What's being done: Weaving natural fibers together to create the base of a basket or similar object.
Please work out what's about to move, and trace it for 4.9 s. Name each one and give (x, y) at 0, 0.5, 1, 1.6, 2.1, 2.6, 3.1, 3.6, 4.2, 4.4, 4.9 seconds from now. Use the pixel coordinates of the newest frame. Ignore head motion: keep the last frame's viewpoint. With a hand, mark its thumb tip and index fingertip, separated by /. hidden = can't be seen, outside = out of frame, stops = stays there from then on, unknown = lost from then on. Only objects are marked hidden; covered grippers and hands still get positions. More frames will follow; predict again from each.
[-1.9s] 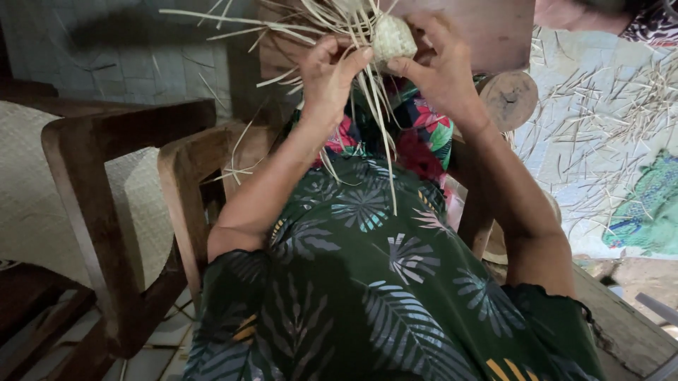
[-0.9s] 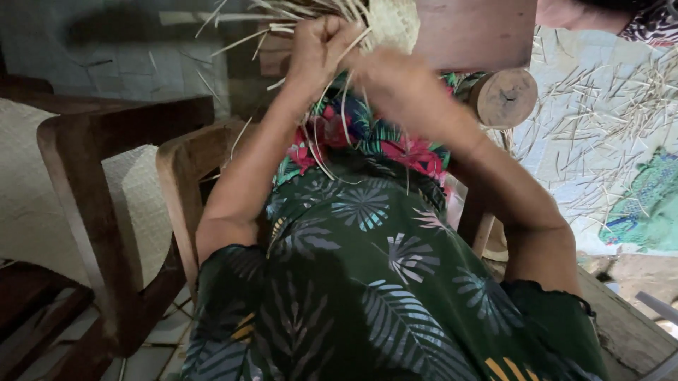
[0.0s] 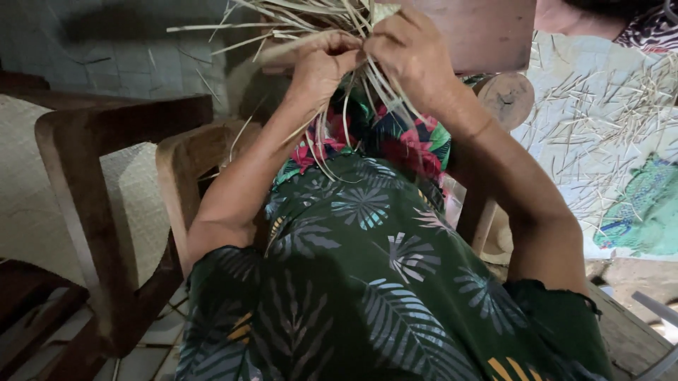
partly woven straw basket with loose strands: (371, 25) (360, 26) (358, 30) (367, 35) (374, 33) (370, 30) (380, 33) (388, 38) (373, 28) (368, 22) (367, 29)
left hand: (369, 54)/(363, 47) (359, 49)/(355, 47) (359, 45)/(364, 37) (364, 45)/(362, 49) (371, 43)/(350, 60) (369, 50)/(342, 67) (367, 41)/(341, 60) (379, 46)/(353, 60) (378, 38)/(373, 36) (368, 42)/(364, 42) (363, 34)/(346, 52)
right hand: (357, 46)/(370, 46) (359, 31)/(373, 46) (358, 29)/(382, 48) (359, 16)/(362, 28) (370, 54)/(371, 51) (368, 34)/(372, 31) (396, 59)/(401, 72) (396, 59)/(407, 18) (385, 37)/(376, 28) (378, 37)/(370, 27) (361, 52)/(367, 53)

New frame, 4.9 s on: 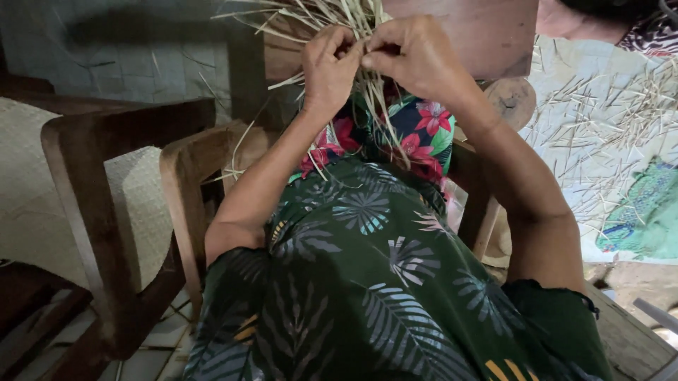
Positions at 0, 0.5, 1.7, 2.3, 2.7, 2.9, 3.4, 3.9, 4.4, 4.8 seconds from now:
partly woven straw basket with loose strands: (369, 34) (379, 45) (370, 43) (365, 46) (366, 46) (368, 48) (364, 42) (378, 52) (379, 41) (389, 56)
left hand: (364, 38)/(347, 56) (369, 35)/(337, 64) (367, 50)/(367, 49) (362, 47)/(369, 46) (354, 51)/(362, 43) (364, 36)/(366, 49) (365, 36)/(358, 53) (372, 46)/(372, 52) (371, 46)/(346, 67) (376, 51)/(362, 65)
right hand: (362, 57)/(368, 58) (391, 64)/(392, 54) (374, 41)/(393, 55) (364, 61)/(362, 49) (371, 36)/(359, 24) (377, 40)/(377, 48) (374, 31)/(367, 34) (380, 31)/(393, 45) (382, 81)/(386, 88) (403, 74)/(404, 29)

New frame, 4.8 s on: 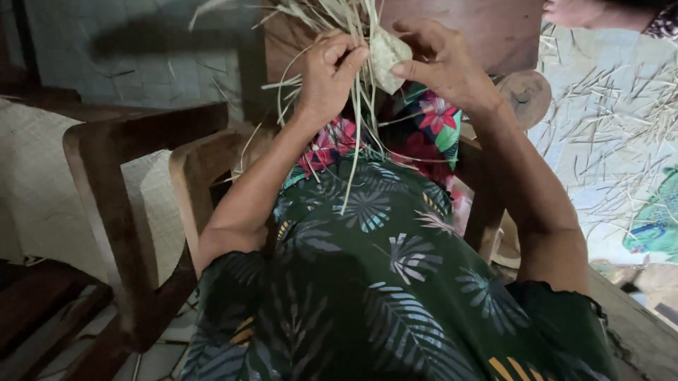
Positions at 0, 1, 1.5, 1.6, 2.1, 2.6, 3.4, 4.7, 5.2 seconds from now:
partly woven straw basket with loose strands: (380, 53) (364, 37) (363, 38) (365, 32) (375, 39) (368, 38) (363, 40) (371, 38) (363, 38)
left hand: (365, 48)/(353, 63) (348, 57)/(352, 50) (353, 57)/(355, 54) (348, 57)/(353, 61) (363, 55)/(347, 70) (362, 57)/(359, 57) (368, 51)/(361, 64) (360, 46)/(340, 63) (356, 56)/(359, 64)
right hand: (394, 71)/(395, 25) (373, 56)/(365, 45) (359, 58)/(371, 59) (335, 95)/(342, 86) (389, 50)/(391, 40) (376, 43)/(376, 44) (366, 33)/(368, 47) (367, 68)/(363, 58) (361, 37)/(359, 39)

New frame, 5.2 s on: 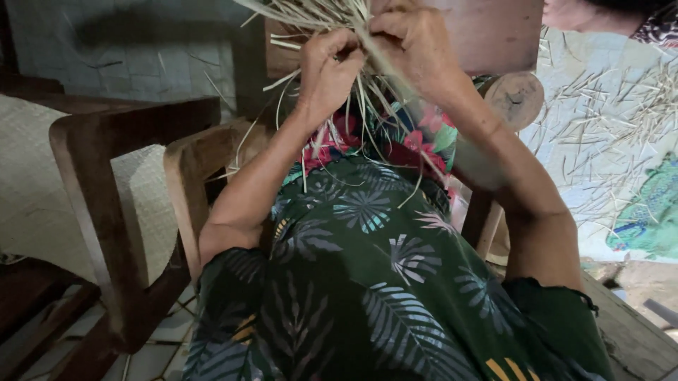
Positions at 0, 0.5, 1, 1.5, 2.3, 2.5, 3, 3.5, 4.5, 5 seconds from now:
partly woven straw basket with loose strands: (369, 34) (403, 32) (396, 31) (377, 22) (377, 26) (386, 33) (378, 29) (370, 30) (370, 27) (384, 24)
left hand: (361, 51)/(364, 60) (387, 37)/(383, 43) (384, 41)/(377, 41) (369, 39)/(364, 40) (374, 33)/(363, 49) (375, 45)/(369, 48) (368, 48)/(367, 51) (369, 46)/(366, 56) (374, 44)/(374, 47) (370, 37)/(355, 55)
right hand: (367, 32)/(365, 34) (426, 34)/outside (411, 31)/(408, 14) (387, 36)/(375, 27) (380, 50)/(382, 50) (398, 48)/(401, 45) (383, 42)/(381, 36) (371, 34)/(379, 45) (368, 18)/(364, 29) (367, 56)/(375, 53)

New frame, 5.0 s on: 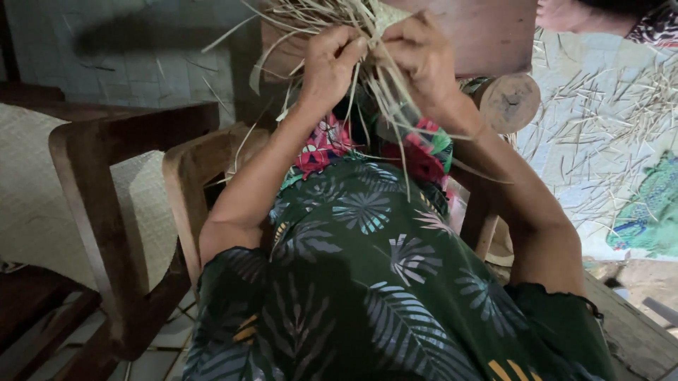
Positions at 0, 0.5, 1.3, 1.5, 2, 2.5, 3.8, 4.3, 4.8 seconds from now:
partly woven straw basket with loose strands: (377, 28) (372, 36) (381, 39) (379, 35) (369, 28) (381, 36) (364, 41) stops
left hand: (364, 40)/(350, 58) (370, 47)/(361, 62) (370, 43)/(347, 58) (372, 42)/(370, 45) (366, 43)/(366, 37) (369, 43)/(336, 59) (360, 51)/(355, 73) (362, 50)/(366, 49) (365, 50)/(367, 51)
right hand: (362, 59)/(369, 56) (373, 23)/(373, 31) (390, 49)/(395, 47) (392, 45)/(387, 33) (383, 49)/(385, 46) (391, 54)/(393, 40) (359, 34)/(362, 47) (360, 56)/(365, 56) (369, 41)/(371, 42)

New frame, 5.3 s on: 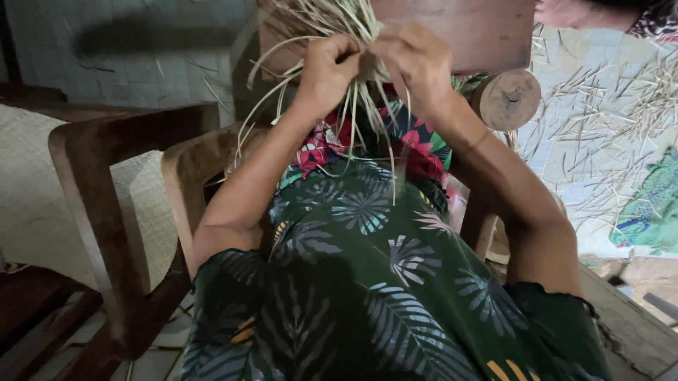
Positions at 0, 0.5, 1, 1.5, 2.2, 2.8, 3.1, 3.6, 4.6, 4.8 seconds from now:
partly woven straw basket with loose strands: (369, 42) (368, 43) (369, 41) (416, 65) (401, 41) (373, 56) (354, 52) (352, 28) (349, 30) (360, 41)
left hand: (377, 54)/(365, 65) (360, 45)/(365, 48) (352, 39)/(354, 44) (413, 56)/(379, 65) (401, 44)/(384, 56) (373, 54)/(353, 73) (358, 49)/(340, 70) (357, 34)/(345, 58) (348, 35)/(345, 27) (361, 50)/(358, 44)
right hand: (374, 52)/(370, 49) (354, 41)/(367, 49) (382, 91)/(379, 100) (418, 76)/(427, 53) (385, 67)/(393, 61) (360, 95)/(370, 109) (349, 83)/(364, 77) (360, 67)/(368, 61) (361, 55)/(376, 51) (372, 50)/(372, 45)

